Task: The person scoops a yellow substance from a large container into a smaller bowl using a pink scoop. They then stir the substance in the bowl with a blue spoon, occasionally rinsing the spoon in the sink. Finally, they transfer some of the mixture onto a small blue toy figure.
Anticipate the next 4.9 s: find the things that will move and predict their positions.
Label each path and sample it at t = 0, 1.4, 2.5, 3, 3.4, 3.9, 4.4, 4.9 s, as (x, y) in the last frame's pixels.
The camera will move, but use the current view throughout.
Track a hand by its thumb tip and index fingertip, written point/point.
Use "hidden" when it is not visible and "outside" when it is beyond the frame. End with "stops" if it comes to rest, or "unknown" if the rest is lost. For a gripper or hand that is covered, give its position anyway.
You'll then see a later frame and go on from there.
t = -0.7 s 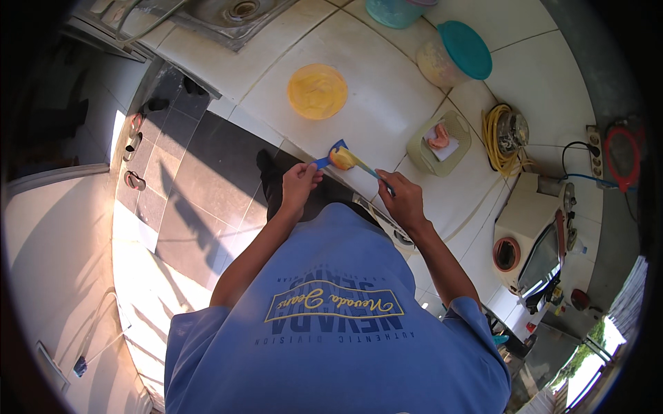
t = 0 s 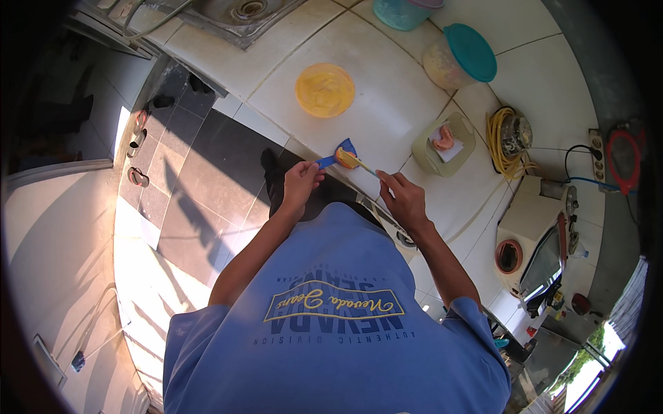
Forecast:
light blue spatula: (366, 168) (348, 108) (348, 108) (348, 108) (348, 108) (348, 108) (346, 105) (331, 137)
left hand: (317, 164)/(319, 165) (301, 172)/(303, 174) (205, 163)/(206, 165) (202, 175)/(202, 177) (203, 174)/(205, 175) (255, 134)/(271, 147) (313, 85)/(340, 95) (303, 90)/(329, 99)
right hand: (383, 185)/(380, 173) (333, 185)/(328, 186) (334, 177)/(327, 174) (335, 177)/(326, 173) (334, 176)/(326, 172) (363, 169)/(377, 164) (364, 117)/(362, 108) (343, 148)/(336, 140)

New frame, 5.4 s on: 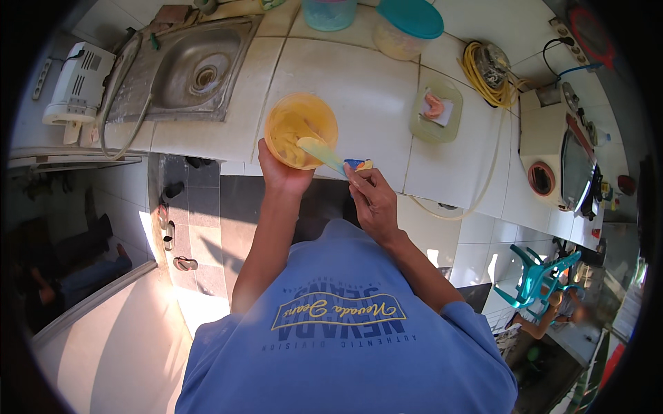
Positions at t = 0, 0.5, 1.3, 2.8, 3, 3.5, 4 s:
yellow mixing bowl: (301, 130) (313, 139) (294, 156) (289, 167) (268, 168) (241, 183) (253, 205)
light blue spatula: (331, 160) (354, 158) (386, 169) (316, 184) (350, 183) (378, 170) (377, 161)
left hand: (271, 133)/(290, 113) (281, 124)/(308, 113) (269, 154)/(286, 140) (276, 175)/(289, 156) (259, 174)/(268, 154) (226, 187)/(240, 163) (238, 210)/(251, 192)
right hand: (352, 187)/(346, 167) (392, 167)/(376, 156) (404, 172)/(396, 167) (345, 192)/(334, 185) (374, 190)/(367, 181) (400, 175)/(392, 171) (398, 165)/(392, 159)

